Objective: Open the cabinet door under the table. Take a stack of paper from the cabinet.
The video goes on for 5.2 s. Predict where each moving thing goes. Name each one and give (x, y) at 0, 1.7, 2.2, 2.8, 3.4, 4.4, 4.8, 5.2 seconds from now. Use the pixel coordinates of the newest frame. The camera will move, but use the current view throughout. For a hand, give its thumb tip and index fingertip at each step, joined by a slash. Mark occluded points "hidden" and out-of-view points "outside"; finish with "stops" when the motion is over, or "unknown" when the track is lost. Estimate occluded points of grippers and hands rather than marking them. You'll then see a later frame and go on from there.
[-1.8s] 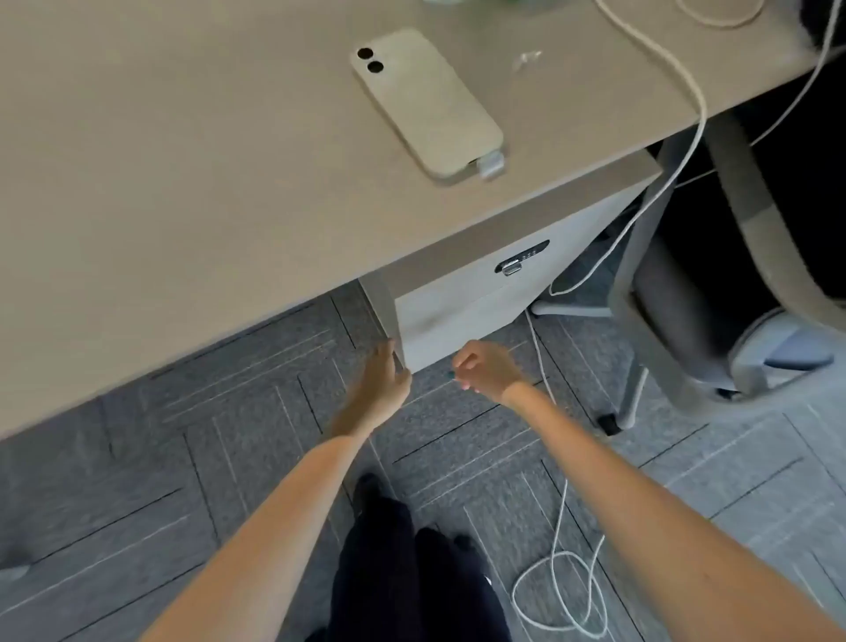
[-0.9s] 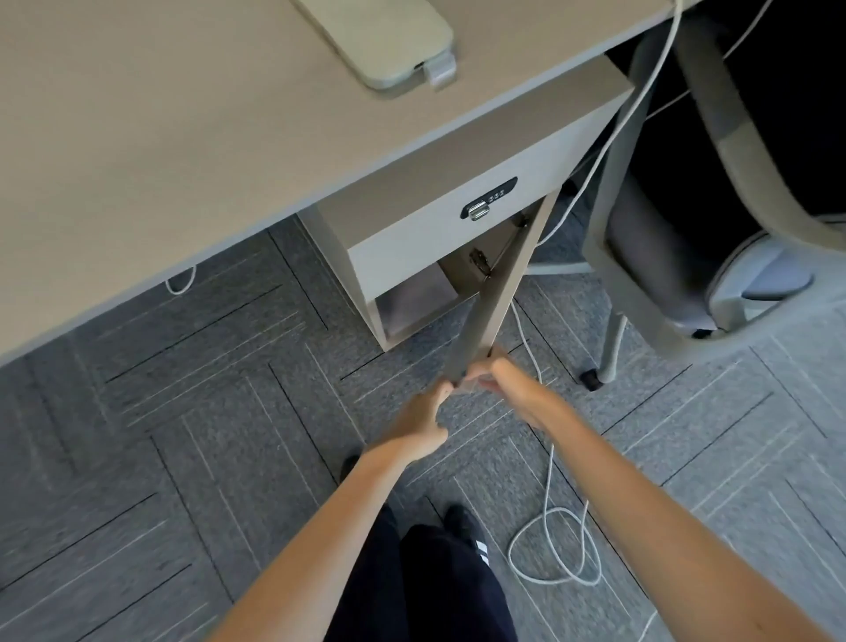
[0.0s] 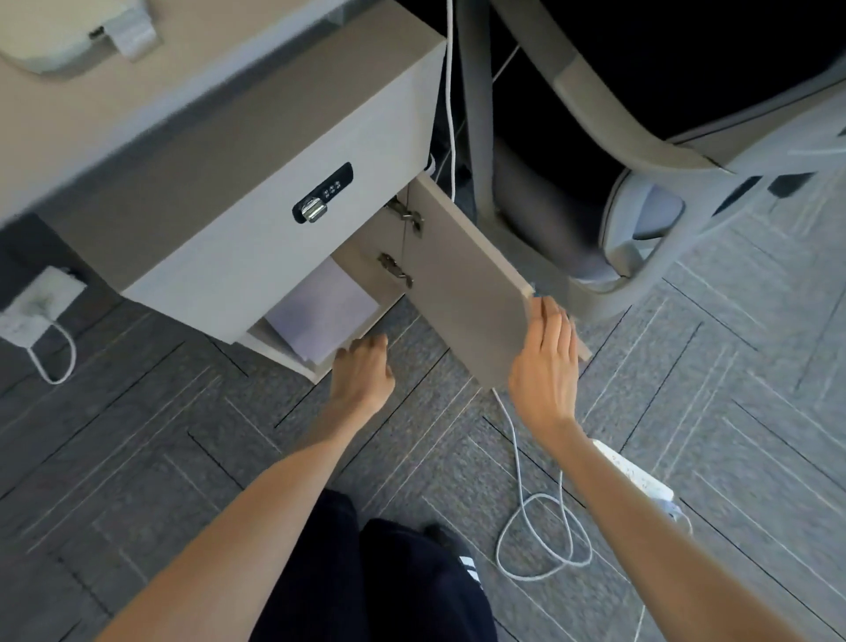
hinged cabinet door: (476, 289) (484, 266) stops
stack of white paper: (321, 311) (305, 292) (311, 287) (316, 296) (336, 304) (352, 345) (412, 470) (339, 563)
left hand: (379, 360)/(382, 339) (319, 323)/(288, 337) (312, 313)/(309, 325) (306, 323)/(286, 316) (315, 341)/(296, 327) (302, 395)/(289, 392) (330, 627)/(314, 556) unknown
right hand: (540, 352)/(542, 301) (350, 328)/(343, 303) (363, 324)/(349, 301) (386, 305)/(391, 302) (370, 307)/(373, 296) (424, 345)/(422, 331) (568, 517)/(541, 479) unknown

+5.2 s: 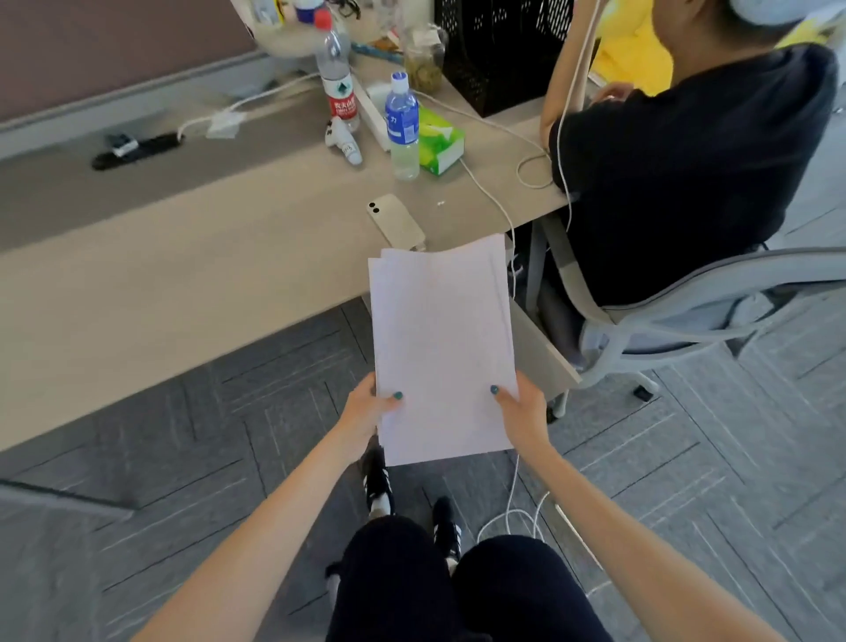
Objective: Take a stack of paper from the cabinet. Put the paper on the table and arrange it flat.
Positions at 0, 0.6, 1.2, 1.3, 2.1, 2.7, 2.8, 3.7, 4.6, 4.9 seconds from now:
stack of white paper: (444, 351) (260, 206) (137, 124) (134, 113) (141, 136) (128, 129) (132, 129) (182, 155) (266, 184) (259, 179)
left hand: (404, 399)/(397, 378) (228, 284)/(217, 241) (113, 157)/(120, 144) (109, 151)/(112, 134) (101, 134)/(89, 109) (30, 80)/(63, 100) (12, 77)/(66, 101) (126, 144)/(134, 137) (217, 175)/(207, 179) (207, 182)/(201, 177)
right hand: (497, 387)/(500, 366) (342, 243)/(337, 222) (215, 153)/(214, 155) (211, 157)/(212, 153) (170, 122)/(159, 100) (173, 135)/(155, 107) (173, 136)/(155, 107) (206, 146)/(204, 139) (294, 160)/(300, 156) (288, 165)/(297, 155)

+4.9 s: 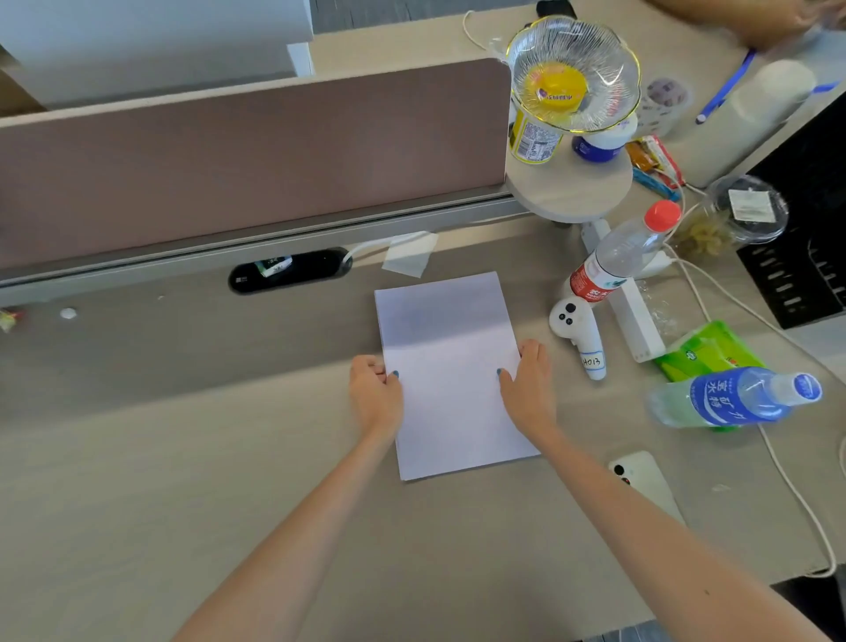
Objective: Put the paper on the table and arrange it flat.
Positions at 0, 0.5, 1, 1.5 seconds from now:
left hand: (390, 375)/(384, 367) (394, 387)/(390, 366) (429, 378)/(420, 346) (429, 380)/(422, 348)
right hand: (505, 370)/(519, 354) (498, 379)/(513, 351) (462, 372)/(462, 336) (460, 373)/(461, 338)

